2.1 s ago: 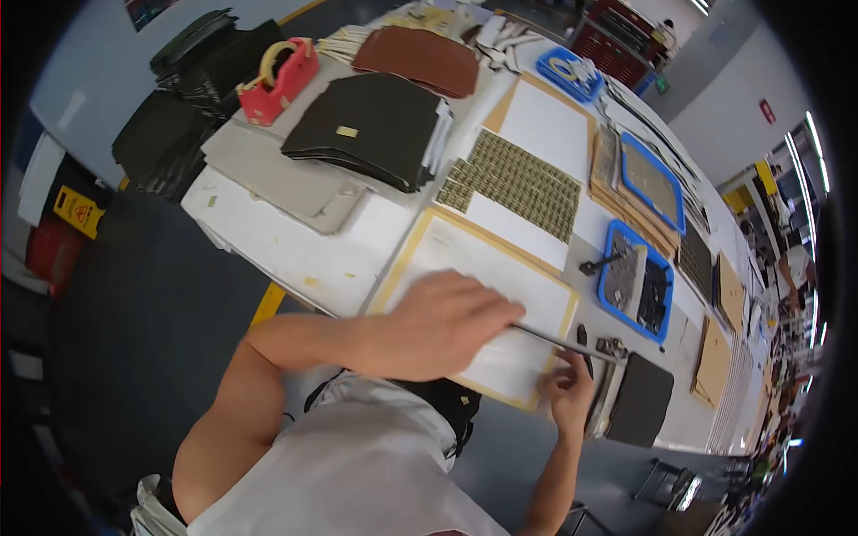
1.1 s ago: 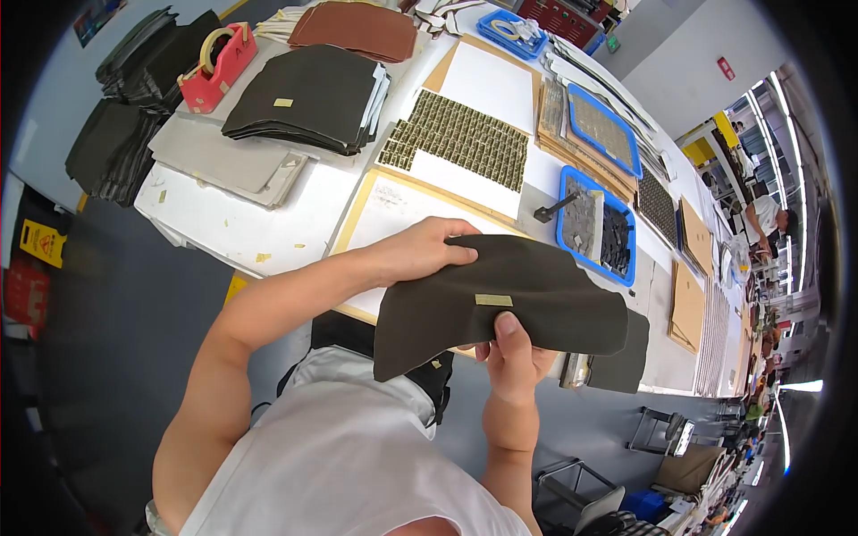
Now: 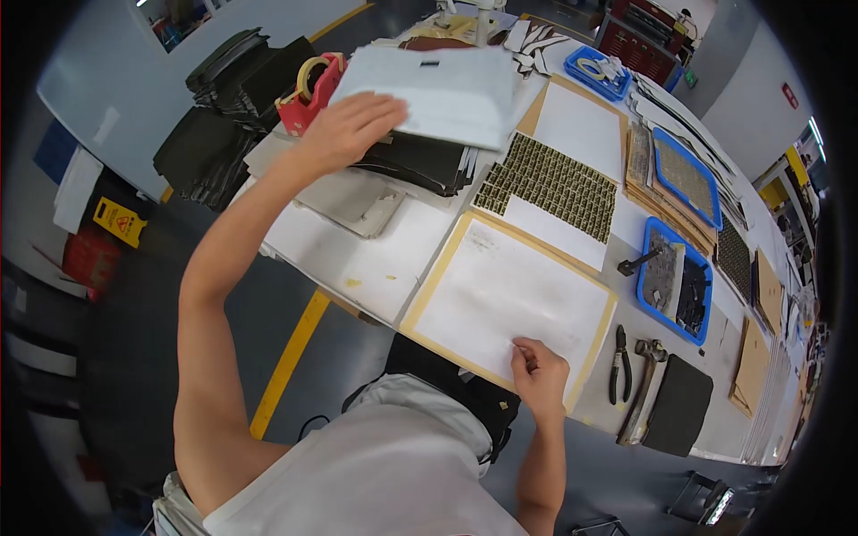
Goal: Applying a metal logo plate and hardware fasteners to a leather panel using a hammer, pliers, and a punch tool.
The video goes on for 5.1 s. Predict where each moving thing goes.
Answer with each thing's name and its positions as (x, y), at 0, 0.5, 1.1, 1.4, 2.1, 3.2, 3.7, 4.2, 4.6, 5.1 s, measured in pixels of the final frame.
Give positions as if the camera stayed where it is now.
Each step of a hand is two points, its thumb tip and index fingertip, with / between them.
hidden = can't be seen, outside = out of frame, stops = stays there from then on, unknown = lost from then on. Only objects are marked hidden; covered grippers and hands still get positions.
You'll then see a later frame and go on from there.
dark leather panel with white backing: (426, 94) (421, 128) (410, 134) stops
dark leather panel with white backing: (680, 405) (680, 405) (680, 405) (683, 407) (684, 406) (549, 315) (525, 335) stops
left hand: (379, 124)/(401, 110) (364, 171)/(371, 129) (517, 355)/(553, 321) (540, 340)/(569, 310) (521, 305)/(545, 271) (551, 253)/(553, 254) (527, 290)/(543, 281) stops
right hand: (518, 352)/(518, 344) (517, 363)/(519, 352) (641, 455)/(653, 438) (640, 452)/(647, 438) (639, 452)/(651, 435) (509, 350)/(512, 339) (525, 221)/(511, 214) (525, 223)/(527, 212) stops

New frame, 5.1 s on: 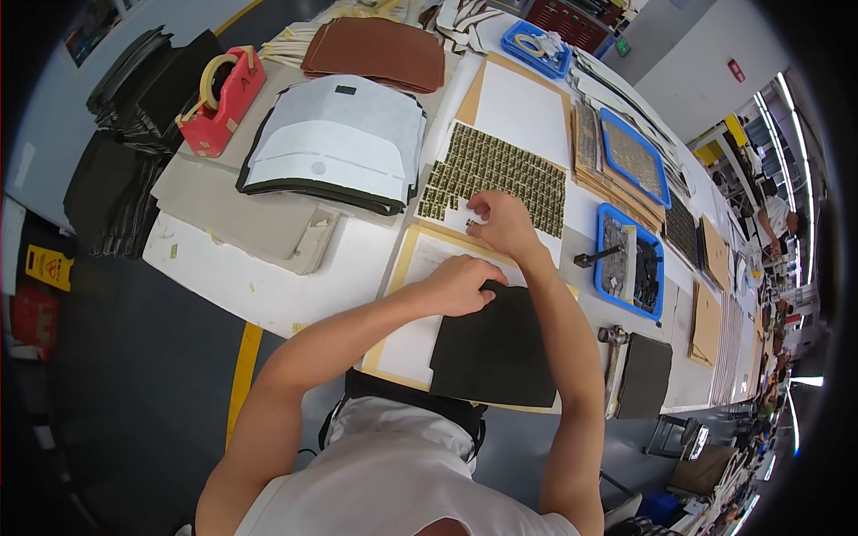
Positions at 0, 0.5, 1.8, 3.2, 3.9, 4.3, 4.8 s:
dark leather panel with white backing: (493, 346) (494, 347) (487, 349) (474, 353) stops
small gold logo plate: hidden hidden (500, 224) (486, 319) stops
left hand: (490, 296)/(502, 286) (491, 296)/(503, 286) (481, 302)/(495, 289) (473, 313)/(495, 295) (470, 314)/(492, 296) (473, 314)/(492, 297) (477, 316)/(496, 301)
right hand: (473, 227)/(471, 207) (482, 223)/(475, 208) (491, 233)/(496, 226) (491, 325)/(496, 317) stops

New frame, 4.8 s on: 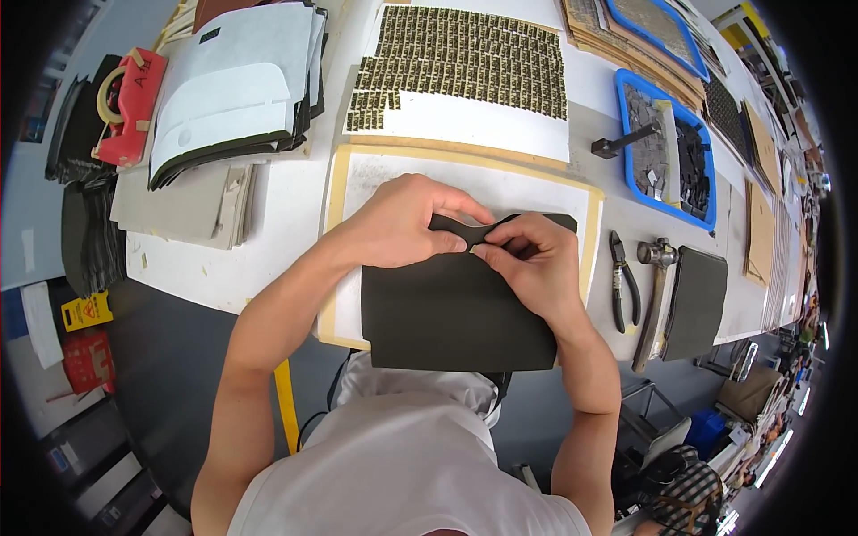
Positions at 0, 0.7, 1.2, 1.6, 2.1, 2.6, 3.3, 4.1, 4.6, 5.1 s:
dark leather panel with white backing: (464, 295) (466, 283) (462, 288) (458, 291) (460, 294) (458, 299) (685, 400) (503, 266) (494, 264) (494, 264)
left hand: (458, 247)/(483, 222) (453, 252)/(468, 211) (456, 253)/(472, 210) (462, 256)/(476, 216) (463, 256)/(477, 220) (451, 254)/(458, 226) (670, 326)/(714, 332) (499, 236)/(507, 207) (502, 243)/(511, 209) (514, 248)/(528, 210)
right hand: (483, 250)/(492, 242) (541, 232)/(554, 207) (536, 235)/(548, 218) (531, 237)/(543, 221) (530, 237)/(540, 222) (520, 239)/(516, 217) (615, 242)/(598, 218) (583, 274)/(610, 243) (664, 193)/(665, 180) (645, 176)/(648, 170)

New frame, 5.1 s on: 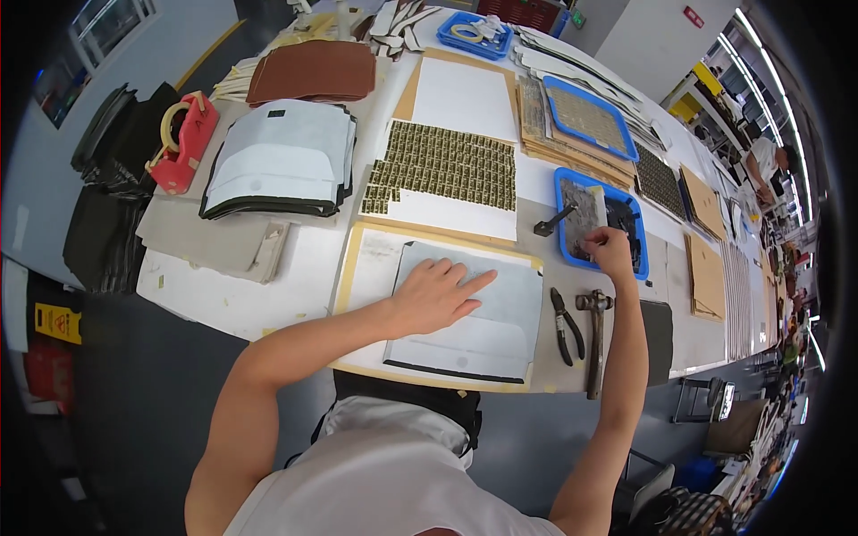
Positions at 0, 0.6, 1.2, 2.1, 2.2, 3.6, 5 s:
small silver backing plate: (586, 243) (568, 259) (490, 268) (485, 272) (482, 274) (476, 274) (473, 278)
left hand: (476, 305)/(486, 276) (470, 307)/(475, 272) (465, 293)/(467, 272) (463, 293)/(466, 272) (463, 292)/(466, 272) (464, 289)/(466, 271) (465, 284)/(467, 277)
right hand: (583, 249)/(586, 244) (575, 257)/(572, 251) (493, 271)/(495, 269) (495, 273)/(495, 269) (494, 274)/(493, 267) (485, 279)/(485, 275) (485, 283)/(484, 276)

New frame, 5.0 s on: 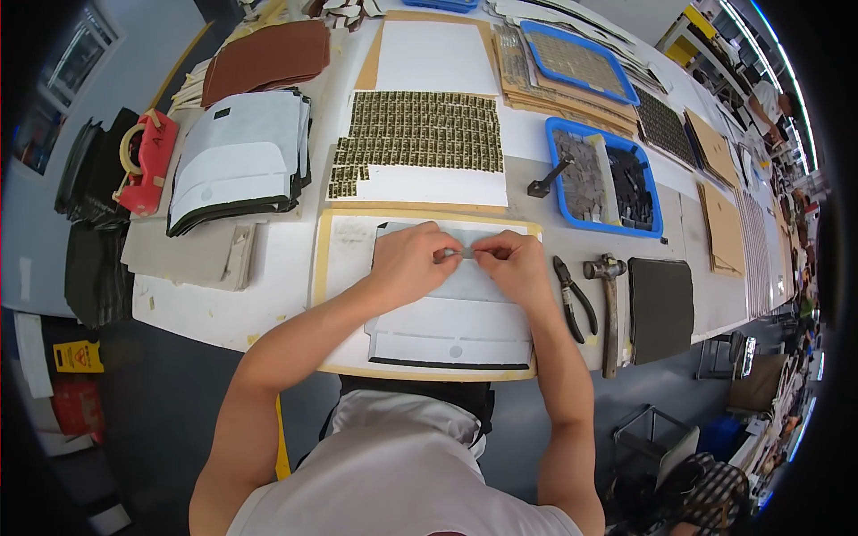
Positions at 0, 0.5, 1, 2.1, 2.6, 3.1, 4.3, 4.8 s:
small black rectangular patch: hidden hidden hidden (634, 200) (653, 207) (481, 237) (468, 254) (469, 253)
right hand: (478, 256)/(477, 248) (480, 255)/(479, 248) (555, 226)/(554, 215) (641, 200)/(641, 196) (656, 197)/(654, 195) (492, 245)/(494, 233) (481, 262)/(481, 249) (550, 201)/(556, 189)

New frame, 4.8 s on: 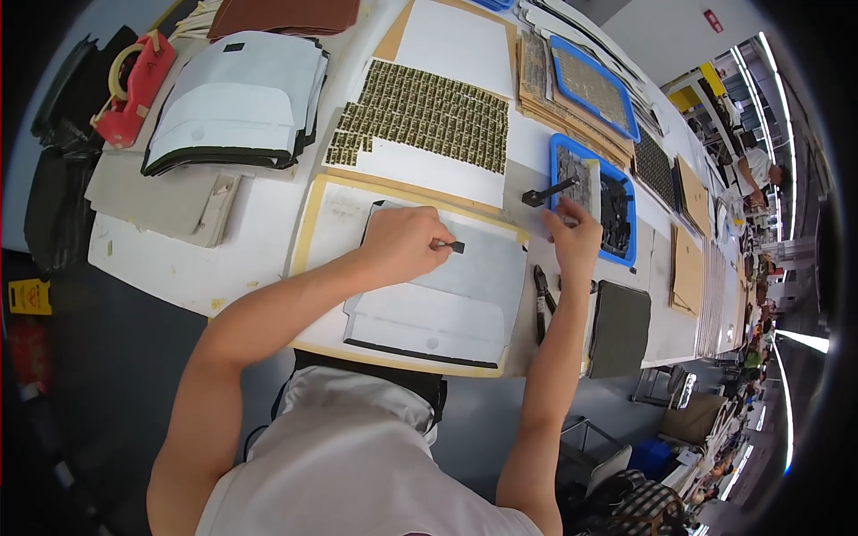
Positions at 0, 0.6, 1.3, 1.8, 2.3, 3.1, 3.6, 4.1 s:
black metal punch tool: (550, 192) (485, 231) (483, 237) (475, 235) (470, 237) (475, 235) (481, 237) (482, 239)
ball-peen hammer: (587, 322) (587, 322) (587, 322) (587, 322) (577, 321) (577, 248) (684, 236) (565, 252)
left hand: (445, 250)/(445, 246) (447, 252)/(450, 240) (446, 252)/(448, 243) (454, 251)/(464, 233) (449, 249)/(452, 237) (456, 250)/(463, 238) (460, 252)/(468, 241) (460, 255)/(467, 244)
right hand: (541, 212)/(548, 203) (474, 239)/(476, 231) (469, 256)/(471, 227) (470, 262)/(479, 208) (571, 339)/(588, 306) (578, 307)/(586, 303) (646, 296)/(645, 293) (595, 301)/(613, 294)

